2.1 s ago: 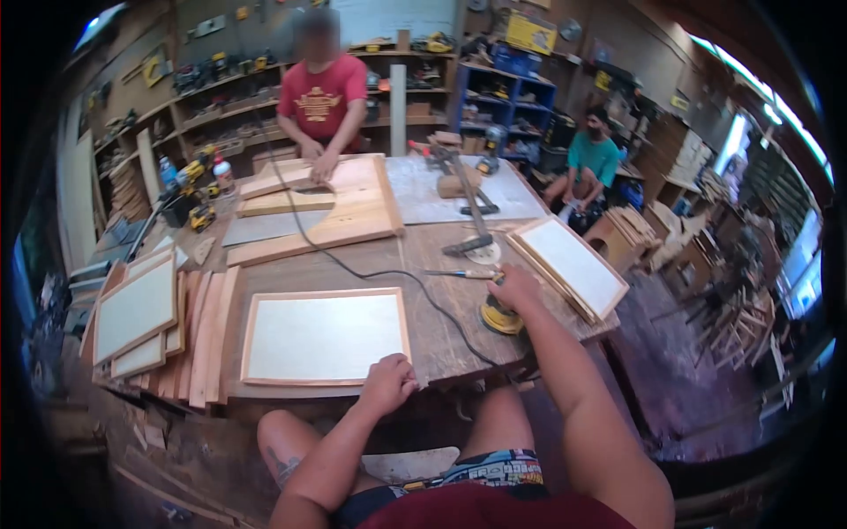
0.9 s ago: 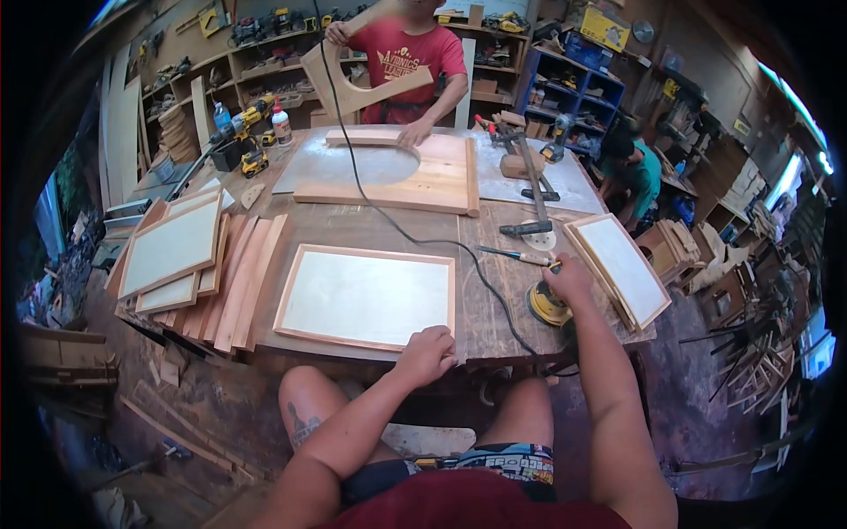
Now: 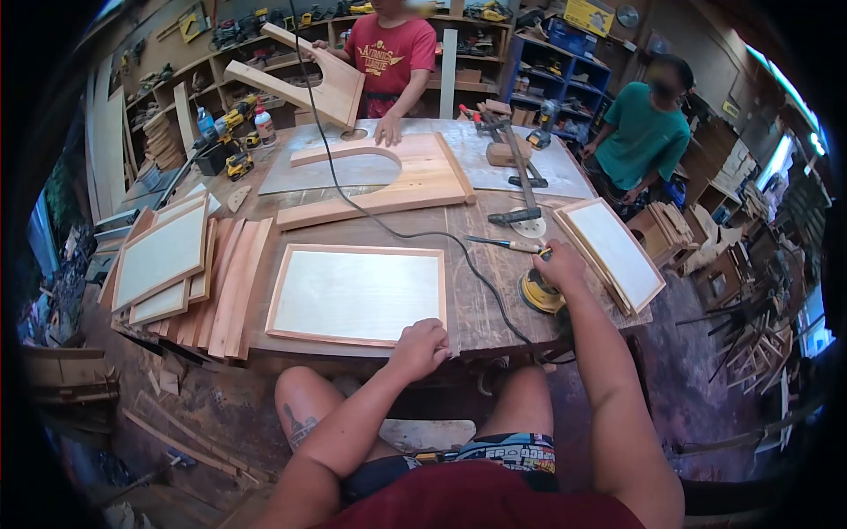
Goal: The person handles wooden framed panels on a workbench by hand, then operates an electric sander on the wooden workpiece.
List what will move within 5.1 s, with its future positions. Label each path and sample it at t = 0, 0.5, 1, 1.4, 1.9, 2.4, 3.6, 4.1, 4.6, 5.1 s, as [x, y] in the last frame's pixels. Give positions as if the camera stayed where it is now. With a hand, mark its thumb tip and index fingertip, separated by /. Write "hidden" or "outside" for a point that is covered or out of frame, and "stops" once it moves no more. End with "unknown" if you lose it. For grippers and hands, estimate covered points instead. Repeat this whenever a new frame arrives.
left hand: [447, 350]/[441, 341] [447, 351]/[443, 339] [445, 355]/[442, 344] [444, 351]/[442, 343] [449, 349]/[450, 340] [449, 345]/[454, 336] [452, 339]/[457, 335] [456, 339]/[461, 335] [453, 338]/[459, 334] [459, 332]/[464, 328]

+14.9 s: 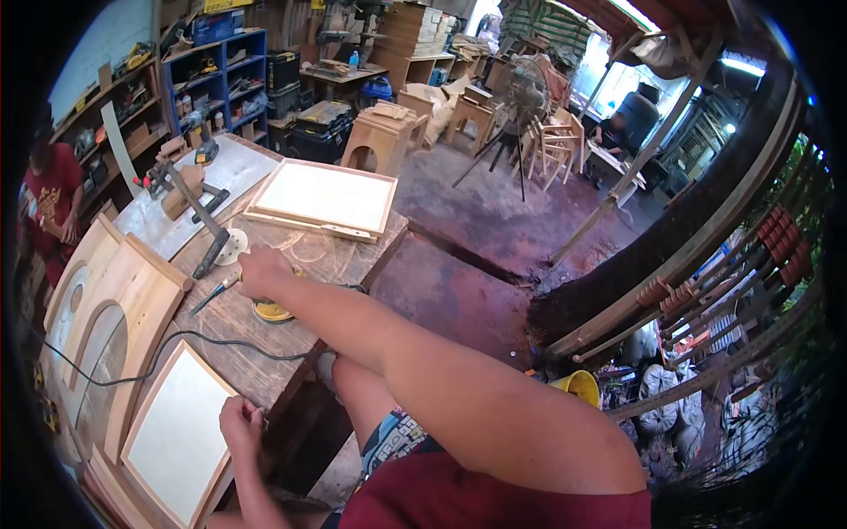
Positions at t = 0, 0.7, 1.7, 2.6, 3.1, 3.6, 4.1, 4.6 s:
left hand: [257, 409]/[248, 411] [256, 411]/[248, 411] [236, 445]/[230, 448] [259, 410]/[252, 412] stops

